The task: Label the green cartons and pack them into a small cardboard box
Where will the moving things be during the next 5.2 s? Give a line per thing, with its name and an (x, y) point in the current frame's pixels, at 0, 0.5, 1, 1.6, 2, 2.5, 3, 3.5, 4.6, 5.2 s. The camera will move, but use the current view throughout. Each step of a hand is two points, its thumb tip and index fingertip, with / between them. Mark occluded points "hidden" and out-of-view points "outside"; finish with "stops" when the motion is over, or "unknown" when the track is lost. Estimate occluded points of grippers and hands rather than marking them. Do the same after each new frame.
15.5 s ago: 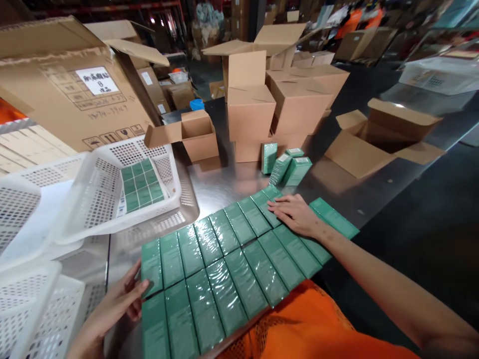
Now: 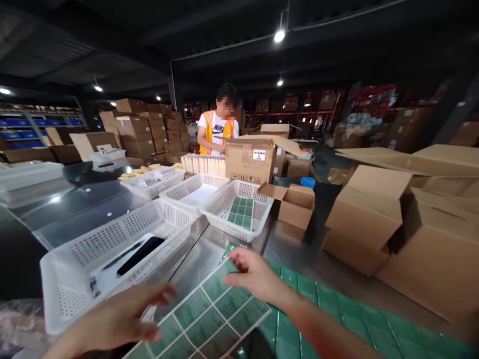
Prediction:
sheet of green labels: (204, 321) (202, 309) (190, 317) (181, 320) (177, 314) (156, 336) (170, 353) outside (179, 313) (184, 310)
green label sticker: hidden hidden hidden hidden (196, 315) (197, 305) (205, 297) (207, 302) (209, 293) (209, 293)
right hand: (221, 283)/(226, 267) (224, 288)/(233, 275) (214, 290)/(218, 291) (208, 293)/(219, 271) (203, 306)/(205, 291) (208, 310)/(210, 308) (212, 283)/(214, 288) (215, 287)/(216, 291) (181, 324)/(197, 292) (196, 315)/(203, 287)

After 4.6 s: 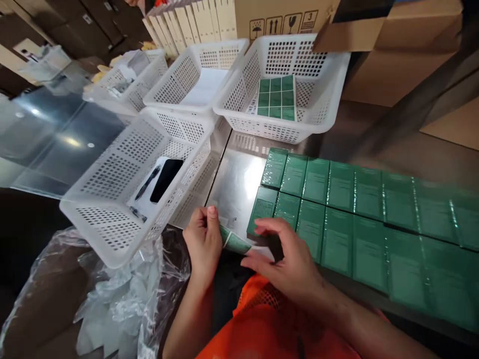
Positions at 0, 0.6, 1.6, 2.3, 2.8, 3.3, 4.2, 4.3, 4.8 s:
sheet of green labels: (239, 244) (245, 242) (265, 292) (273, 295) (271, 295) (266, 247) (265, 238) (250, 244) (262, 231)
green label sticker: hidden hidden hidden hidden hidden hidden (274, 299) (322, 320) (324, 149)
left hand: (210, 207)/(213, 225) (215, 209)/(220, 227) (271, 236)/(266, 241) (276, 234)/(266, 247) (270, 234)/(259, 248) (238, 210)/(239, 227) (242, 211)/(228, 199) (234, 204)/(222, 193) (275, 178)/(267, 190)
right hand: (246, 255)/(256, 224) (261, 242)/(261, 216) (304, 215)/(301, 215) (290, 208)/(290, 213) (292, 210)/(300, 191) (261, 253)/(265, 230) (277, 302)/(281, 325) (306, 303)/(309, 331) (288, 156)/(289, 160)

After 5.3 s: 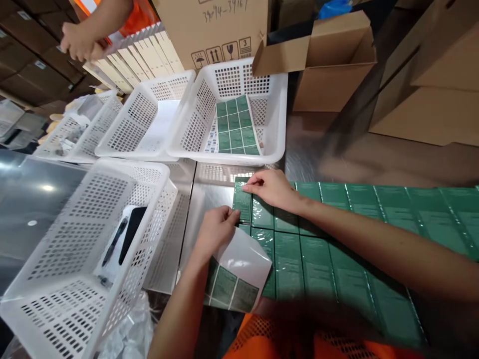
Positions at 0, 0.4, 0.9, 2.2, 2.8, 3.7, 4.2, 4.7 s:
sheet of green labels: (237, 271) (239, 268) (233, 287) (241, 315) (242, 325) (248, 320) (251, 306) (200, 299)
left hand: (238, 210)/(232, 224) (239, 210)/(230, 223) (231, 217)/(219, 235) (233, 237)/(230, 231) (171, 246)/(176, 236) (201, 288)/(196, 293) (204, 270)/(198, 260) (170, 234)/(176, 249)
right hand: (243, 186)/(246, 189) (242, 187)/(246, 191) (244, 187)/(246, 179) (251, 216)/(236, 212) (242, 303)/(224, 245) (271, 264)/(262, 262) (275, 254)/(274, 260) (295, 271)/(293, 277)

